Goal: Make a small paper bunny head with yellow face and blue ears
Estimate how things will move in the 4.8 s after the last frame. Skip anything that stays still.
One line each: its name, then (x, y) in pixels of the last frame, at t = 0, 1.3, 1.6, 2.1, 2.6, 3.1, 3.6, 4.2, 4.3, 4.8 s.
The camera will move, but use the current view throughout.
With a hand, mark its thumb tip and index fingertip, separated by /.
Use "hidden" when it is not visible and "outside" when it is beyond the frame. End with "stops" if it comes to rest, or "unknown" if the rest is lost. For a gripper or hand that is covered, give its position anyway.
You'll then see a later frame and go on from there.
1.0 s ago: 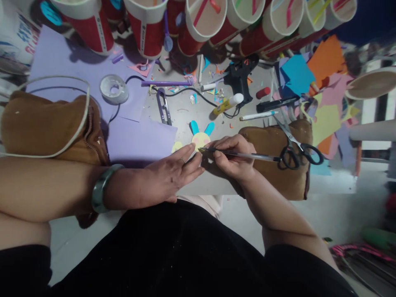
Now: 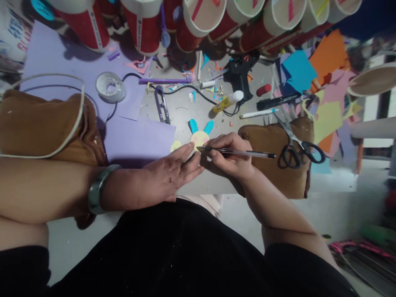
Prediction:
clear pen with black tip: (238, 153) (242, 151) (243, 150) (243, 149) (243, 148) (243, 147) (250, 140) (245, 149) (245, 149) (255, 138)
right hand: (205, 155)/(213, 148) (210, 152)/(217, 150) (210, 152)/(219, 150) (211, 150)/(221, 149) (211, 150)/(223, 149) (211, 150)/(225, 149) (228, 139)/(234, 141) (212, 149)/(223, 149) (212, 150)/(223, 149) (233, 137)/(240, 139)

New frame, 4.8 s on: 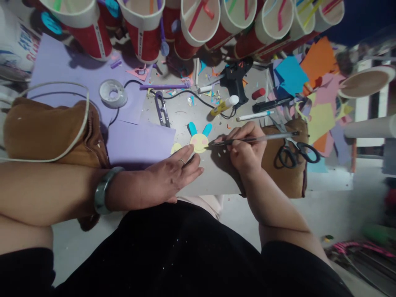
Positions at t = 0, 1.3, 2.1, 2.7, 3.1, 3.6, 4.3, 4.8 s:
clear pen with black tip: (251, 139) hidden hidden (251, 263) (234, 195) (257, 177) (238, 169) (238, 169)
left hand: (176, 199)/(201, 169) (191, 189)/(205, 155) (192, 186)/(205, 156) (196, 201)/(190, 191) (190, 192)/(183, 188) (187, 184)/(181, 185) (187, 169)/(184, 170) (184, 169)/(182, 171)
right hand: (231, 139)/(237, 141) (225, 144)/(230, 144) (331, 147)/(314, 126) (220, 161)/(212, 157) (226, 147)/(219, 143) (245, 134)/(235, 128) (272, 103)/(270, 93) (297, 102)/(291, 96)

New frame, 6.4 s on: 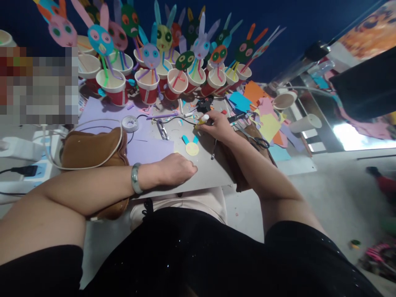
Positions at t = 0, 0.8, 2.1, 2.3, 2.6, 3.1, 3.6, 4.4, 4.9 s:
yellow glue tube with white tip: (202, 122) (215, 154) (201, 150) (201, 151) (208, 147) (202, 150) (208, 147) (201, 149) (202, 150)
left hand: (185, 170)/(185, 173) (184, 166)/(185, 158) (184, 167)/(185, 160) (184, 166)/(184, 161) (184, 168)/(186, 157) stops
right hand: (198, 125)/(199, 122) (208, 156)/(210, 152) (195, 153)/(196, 154) (195, 153)/(196, 153) (202, 148)/(202, 148) (196, 153)/(197, 152) (202, 149)/(202, 149) (196, 152)/(196, 152) (196, 152)/(197, 152)

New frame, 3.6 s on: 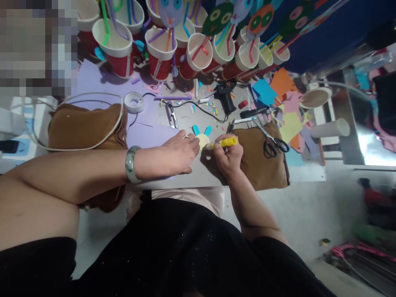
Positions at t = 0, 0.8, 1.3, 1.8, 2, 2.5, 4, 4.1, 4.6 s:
yellow glue tube with white tip: (224, 144) (214, 144) (216, 145) (266, 135) (295, 115) (253, 103) stops
tiny pale paper piece: hidden hidden hidden hidden hidden hidden hidden (216, 123) (208, 128)
left hand: (190, 167)/(193, 150) (191, 168)/(195, 150) (191, 168)/(195, 150) (190, 169)/(191, 151) (191, 168)/(190, 151) (192, 167)/(191, 150) (208, 143)/(209, 139) (209, 133)/(210, 132) (211, 123)/(204, 131)
right hand: (214, 144)/(214, 143) (206, 146)/(207, 146) (207, 146)/(208, 146) (257, 132)/(266, 132) (278, 124)/(290, 118) (247, 103)/(256, 102) (221, 125)/(220, 128) (219, 122)/(219, 126) (209, 127)/(210, 130)

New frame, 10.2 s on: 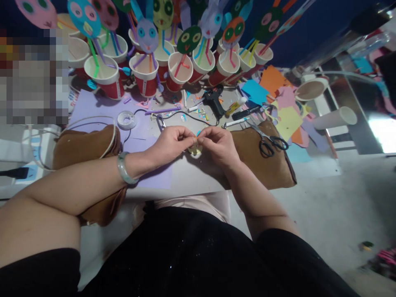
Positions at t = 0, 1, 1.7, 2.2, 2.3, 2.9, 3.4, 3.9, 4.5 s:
tiny pale paper piece: (197, 139) (200, 146) (196, 151) (195, 151) (195, 151) (195, 152) (195, 151) hidden hidden
left hand: (198, 140)/(195, 143) (186, 149)/(190, 150) (183, 154)/(183, 158) (182, 155)/(184, 159) (183, 155)/(185, 159) (185, 155)/(190, 155) stops
right hand: (194, 138)/(199, 140) (198, 145)/(202, 147) (191, 150)/(203, 155) (190, 151)/(203, 155) (189, 152)/(204, 155) (191, 151)/(203, 156) (193, 152)/(202, 153) (202, 160)/(199, 156) (197, 160)/(196, 154)

